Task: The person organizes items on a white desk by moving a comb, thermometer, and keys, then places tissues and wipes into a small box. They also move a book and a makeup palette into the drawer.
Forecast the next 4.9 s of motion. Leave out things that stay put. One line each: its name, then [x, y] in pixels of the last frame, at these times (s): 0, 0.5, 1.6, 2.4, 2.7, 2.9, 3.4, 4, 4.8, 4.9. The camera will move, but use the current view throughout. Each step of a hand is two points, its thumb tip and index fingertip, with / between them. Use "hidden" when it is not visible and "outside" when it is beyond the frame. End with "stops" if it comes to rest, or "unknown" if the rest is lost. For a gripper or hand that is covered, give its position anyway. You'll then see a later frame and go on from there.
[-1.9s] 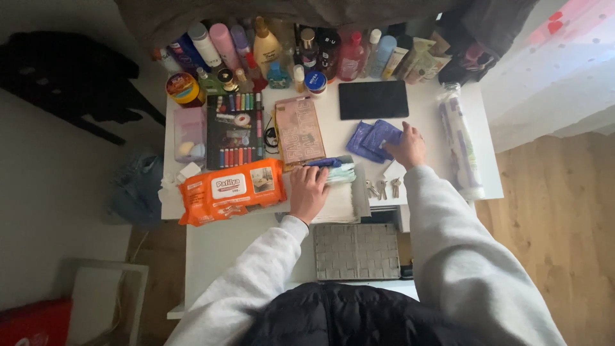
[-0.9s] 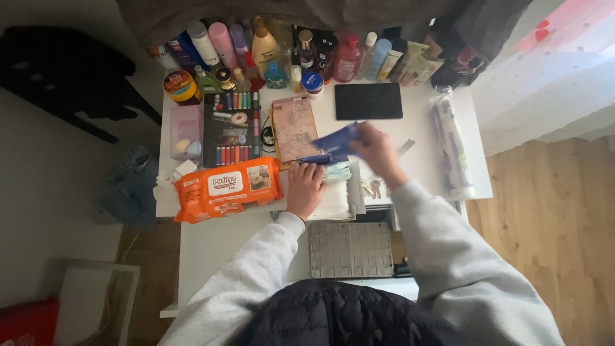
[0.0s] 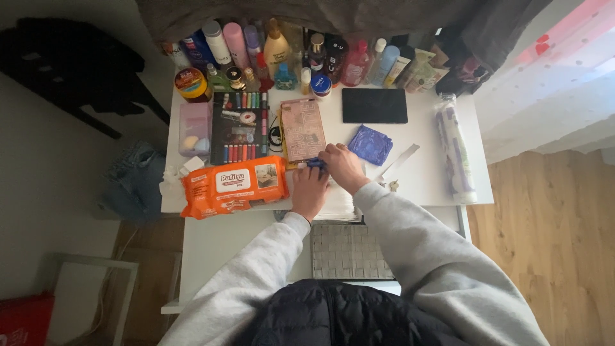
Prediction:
blue wrapped pad packet: [318, 162] [318, 161] [326, 164] [331, 158] stops
small open box of pads: [333, 193] [333, 193] [332, 193] [332, 191] [331, 191] [331, 191] [330, 189] [327, 187] [351, 185] [353, 187]
left hand: [327, 183]/[326, 173] [326, 183]/[325, 170] [308, 184]/[307, 167] [307, 178]/[311, 158] [307, 177]/[310, 159] [308, 175]/[311, 159] [308, 178]/[310, 157] [345, 216]/[359, 205] [365, 145]/[373, 139] [363, 145]/[376, 135]
right hand: [329, 163]/[324, 160] [330, 162]/[328, 161] [345, 161]/[336, 155] [365, 184]/[362, 177] [364, 186]/[360, 177] [368, 186]/[360, 178] [368, 179]/[359, 172] [372, 181]/[360, 178] [360, 191]/[360, 179] [360, 191]/[360, 179]

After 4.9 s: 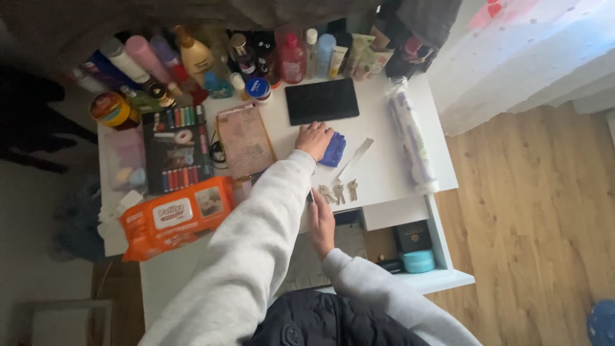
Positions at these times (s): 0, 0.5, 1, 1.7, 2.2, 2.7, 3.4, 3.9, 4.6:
blue wrapped pad packet: [331, 149] [328, 147] [279, 160] [276, 166] [270, 170] [271, 173] [272, 177] [278, 170] [277, 173]
small open box of pads: [307, 197] [306, 191] [279, 203] [278, 207] stops
left hand: [318, 146]/[331, 133] [319, 134]/[327, 135] [270, 157]/[280, 144] [260, 168]/[280, 155] [259, 172]/[278, 156] [269, 182]/[282, 164] [272, 182]/[286, 167] [273, 165]/[271, 169] [269, 170]/[271, 166]

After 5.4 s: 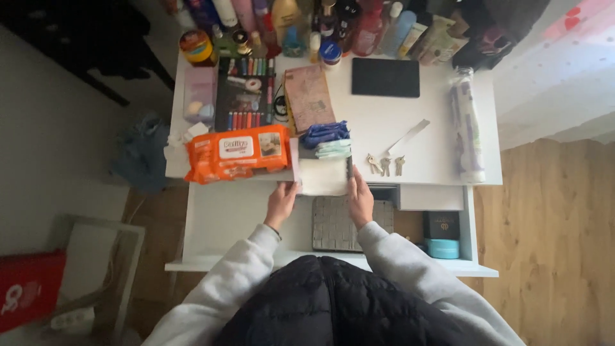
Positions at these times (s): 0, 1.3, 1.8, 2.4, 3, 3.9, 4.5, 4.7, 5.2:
blue wrapped pad packet: [325, 129] [268, 197] [223, 225] [213, 215] [217, 195] [202, 193] hidden hidden hidden
small open box of pads: [322, 165] [292, 221] [252, 241] [242, 230] [239, 204] [226, 198] [229, 180] [234, 173] hidden
left hand: [296, 182]/[292, 186] [306, 260]/[286, 251] [277, 270]/[265, 271] [260, 255]/[251, 258] [258, 221]/[251, 227] [237, 219]/[227, 218] [243, 199]/[230, 191] [262, 209]/[261, 199] [257, 215]/[260, 205]
right hand: [354, 177]/[354, 165] [325, 206]/[319, 198] [276, 219]/[277, 216] [264, 217]/[270, 207] [253, 194]/[265, 182] [241, 199]/[252, 182] [246, 180]/[256, 165] [260, 170]/[263, 164] [255, 149]/[236, 151]

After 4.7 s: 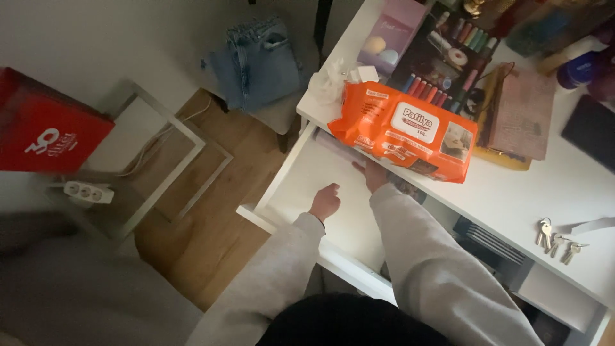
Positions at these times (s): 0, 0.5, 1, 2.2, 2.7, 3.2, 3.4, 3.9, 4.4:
left hand: [337, 198]/[338, 186] [336, 204]/[341, 194] [329, 222]/[330, 211] [322, 252]/[320, 249] [341, 253]/[331, 251] [348, 257]/[334, 251] stops
right hand: [371, 159]/[373, 153] [386, 134]/[363, 124] [370, 162]/[371, 155] [447, 296]/[432, 284] [508, 294]/[489, 283] [529, 194]/[523, 190] [526, 165]/[518, 170] [539, 146]/[536, 159] [517, 138]/[515, 142]

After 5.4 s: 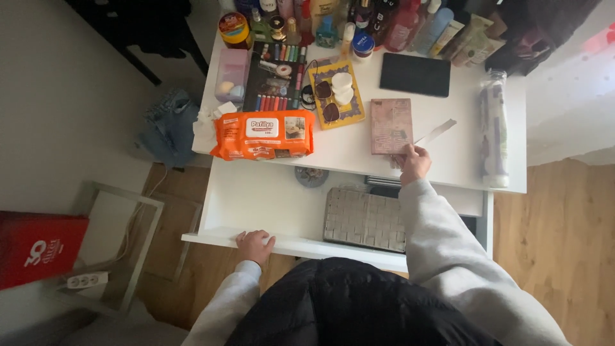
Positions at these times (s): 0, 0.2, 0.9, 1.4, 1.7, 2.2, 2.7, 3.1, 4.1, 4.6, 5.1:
pink patterned book: [391, 126] [390, 125] [392, 149] stops
yellow book with purple border: [336, 94] [336, 94] [336, 94] [334, 90] [330, 91] [332, 89] [345, 87] [379, 96] [387, 120] stops
right hand: [407, 144]/[412, 145] [406, 146]/[411, 147] [401, 124]/[408, 124] [352, 104]/[367, 103] [344, 110]/[362, 112] [350, 101]/[356, 102] [362, 96]/[367, 98] [396, 112]/[403, 112] [398, 116]/[408, 108] [358, 97]/[368, 87] [296, 102]/[301, 105]

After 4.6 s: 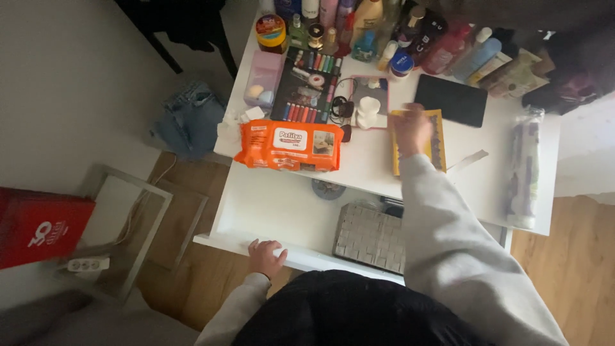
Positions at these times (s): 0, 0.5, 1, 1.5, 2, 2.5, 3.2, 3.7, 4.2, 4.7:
black sewing kit with colored threads: [307, 86] [307, 86] [307, 86] [304, 87] [304, 86] [306, 79] [287, 119] [255, 224] [265, 219] [264, 196]
left hand: [288, 250]/[282, 247] [286, 249]/[281, 249] [283, 245]/[278, 242] [274, 115]/[268, 109] [282, 112]/[273, 112] [280, 100]/[274, 100] [249, 169]/[247, 160] [230, 272]/[223, 265] [238, 247]/[233, 242] [240, 228]/[239, 221]
right hand: [392, 119]/[404, 109] [325, 114]/[330, 118] [337, 111]/[321, 112] [324, 114]/[330, 114] [324, 111]/[332, 112] [324, 93]/[330, 100] [318, 134]/[319, 132] [283, 231]/[284, 232] [284, 232]/[287, 234] [279, 214]/[279, 213]

